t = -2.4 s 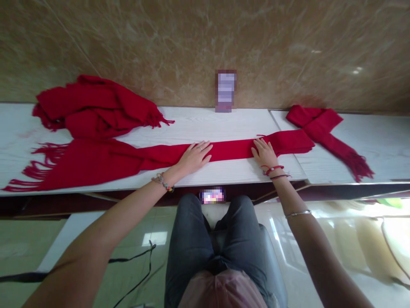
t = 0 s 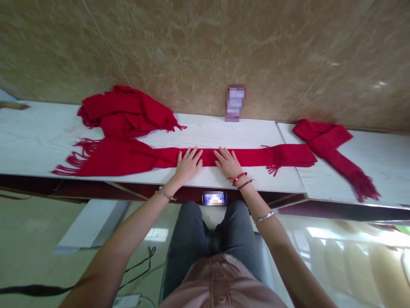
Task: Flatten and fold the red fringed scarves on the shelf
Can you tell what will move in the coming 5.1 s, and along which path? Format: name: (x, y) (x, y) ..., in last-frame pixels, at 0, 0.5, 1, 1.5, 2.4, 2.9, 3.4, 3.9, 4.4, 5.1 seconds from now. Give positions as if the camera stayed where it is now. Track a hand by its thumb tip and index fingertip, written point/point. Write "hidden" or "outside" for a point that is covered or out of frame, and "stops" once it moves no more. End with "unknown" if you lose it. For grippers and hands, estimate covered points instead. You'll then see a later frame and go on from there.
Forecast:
left hand: (201, 160)/(203, 151) (201, 160)/(204, 150) (200, 160)/(202, 150) (201, 159)/(203, 151) (224, 159)/(225, 150) (223, 159)/(225, 150) (223, 158)/(224, 151) (189, 158)/(187, 148) (179, 161)/(177, 150) (145, 155)/(149, 153)
right hand: (217, 162)/(214, 152) (258, 157)/(258, 149) (244, 158)/(243, 150) (289, 151)/(291, 144) (274, 152)/(273, 142) (242, 157)/(239, 149) (239, 159)/(234, 153) (240, 159)/(235, 153) (240, 158)/(235, 153) (215, 164)/(210, 158)

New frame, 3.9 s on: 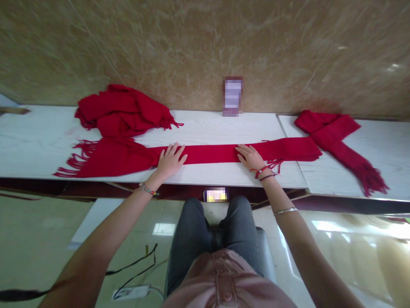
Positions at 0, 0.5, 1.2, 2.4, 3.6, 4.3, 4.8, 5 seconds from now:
left hand: (186, 156)/(184, 146) (177, 159)/(174, 148) (142, 155)/(146, 152) (137, 165)/(141, 164) (137, 158)/(147, 159) (168, 162)/(173, 163) (171, 168)/(177, 167) (180, 162)/(184, 162)
right hand: (238, 155)/(234, 149) (239, 154)/(234, 149) (213, 161)/(208, 155) (196, 161)/(187, 160) (198, 163)/(190, 159) (200, 162)/(193, 160) (198, 167)/(193, 165) (199, 162)/(196, 157)

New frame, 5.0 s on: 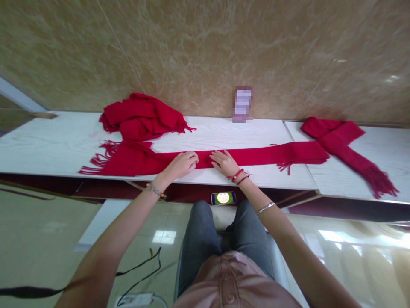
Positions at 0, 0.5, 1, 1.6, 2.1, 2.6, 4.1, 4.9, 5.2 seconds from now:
red fringed scarf: (202, 159) (209, 158) (208, 158) (209, 157) (208, 158) (216, 158) (203, 158) (201, 159) (199, 158)
left hand: (195, 162)/(198, 163) (203, 162)/(207, 153) unknown
right hand: (213, 163)/(209, 159) (225, 160)/(223, 152) (224, 159)/(222, 151) (265, 153)/(265, 146) (260, 154)/(259, 147) (255, 155)/(252, 149) (255, 160)/(251, 161) (255, 161)/(253, 164) (259, 155)/(257, 150)

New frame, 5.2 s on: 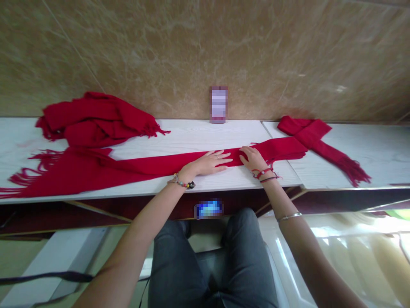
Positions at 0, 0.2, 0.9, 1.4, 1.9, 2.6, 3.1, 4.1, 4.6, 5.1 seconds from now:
red fringed scarf: (173, 163) (173, 164) (173, 163) (174, 163) (172, 164) (171, 164) (195, 163) (206, 153) (212, 157) (213, 157)
left hand: (226, 168)/(231, 162) (228, 172)/(232, 164) (227, 171)/(234, 165) (227, 169)/(233, 161) (227, 169)/(234, 159) (228, 172)/(234, 166) (225, 152)/(228, 149) (260, 120)/(260, 121) (290, 156)/(288, 137) (288, 152)/(289, 141)
right hand: (241, 156)/(238, 151) (244, 156)/(240, 150) (254, 161)/(248, 159) (244, 162)/(239, 160) (248, 159)/(242, 159) (245, 160)/(239, 155) (239, 166)/(235, 166) (267, 130)/(259, 127) (303, 146)/(295, 141) (306, 146)/(299, 140)

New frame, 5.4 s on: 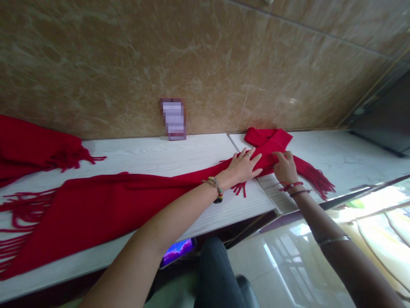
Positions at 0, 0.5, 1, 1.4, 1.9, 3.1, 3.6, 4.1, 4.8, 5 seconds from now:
red fringed scarf: (172, 187) (172, 189) (174, 189) (174, 190) (169, 188) (110, 203) (111, 204) (114, 200) (110, 202) (111, 201)
left hand: (260, 171)/(260, 156) (257, 175)/(260, 160) (256, 177)/(258, 162) (255, 176)/(259, 162) (241, 180)/(245, 166) (183, 174)/(186, 171) (195, 182)/(198, 160) (197, 184)/(204, 164) stops
right hand: (279, 163)/(270, 154) (277, 163)/(268, 152) (262, 151)/(257, 147) (267, 145)/(261, 136) (247, 158)/(243, 152) (195, 162)/(190, 157) (210, 155)/(202, 150) (229, 147)/(227, 143) (220, 142)/(220, 137) (211, 153)/(208, 148)

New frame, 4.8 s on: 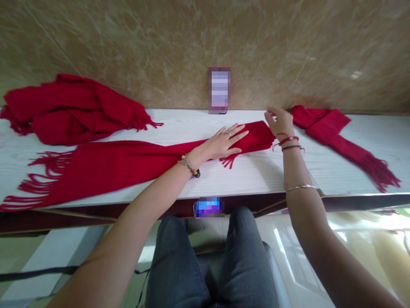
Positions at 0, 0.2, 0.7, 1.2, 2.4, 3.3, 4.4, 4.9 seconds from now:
red fringed scarf: (170, 157) (171, 156) (170, 157) (170, 156) (191, 149) (222, 147) (206, 148) (204, 147)
left hand: (241, 151)/(250, 133) (240, 151)/(248, 134) (239, 152)/(246, 134) (238, 149)/(244, 136) (235, 154)/(238, 142) (224, 146)/(228, 136) (160, 142)/(163, 136) (143, 141)/(143, 132)
right hand: (264, 116)/(263, 111) (253, 126)/(249, 121) (249, 125)/(243, 120) (266, 123)/(259, 118) (247, 136)/(243, 131) (237, 149)/(231, 140) (227, 144)/(216, 142) (230, 142)/(219, 140)

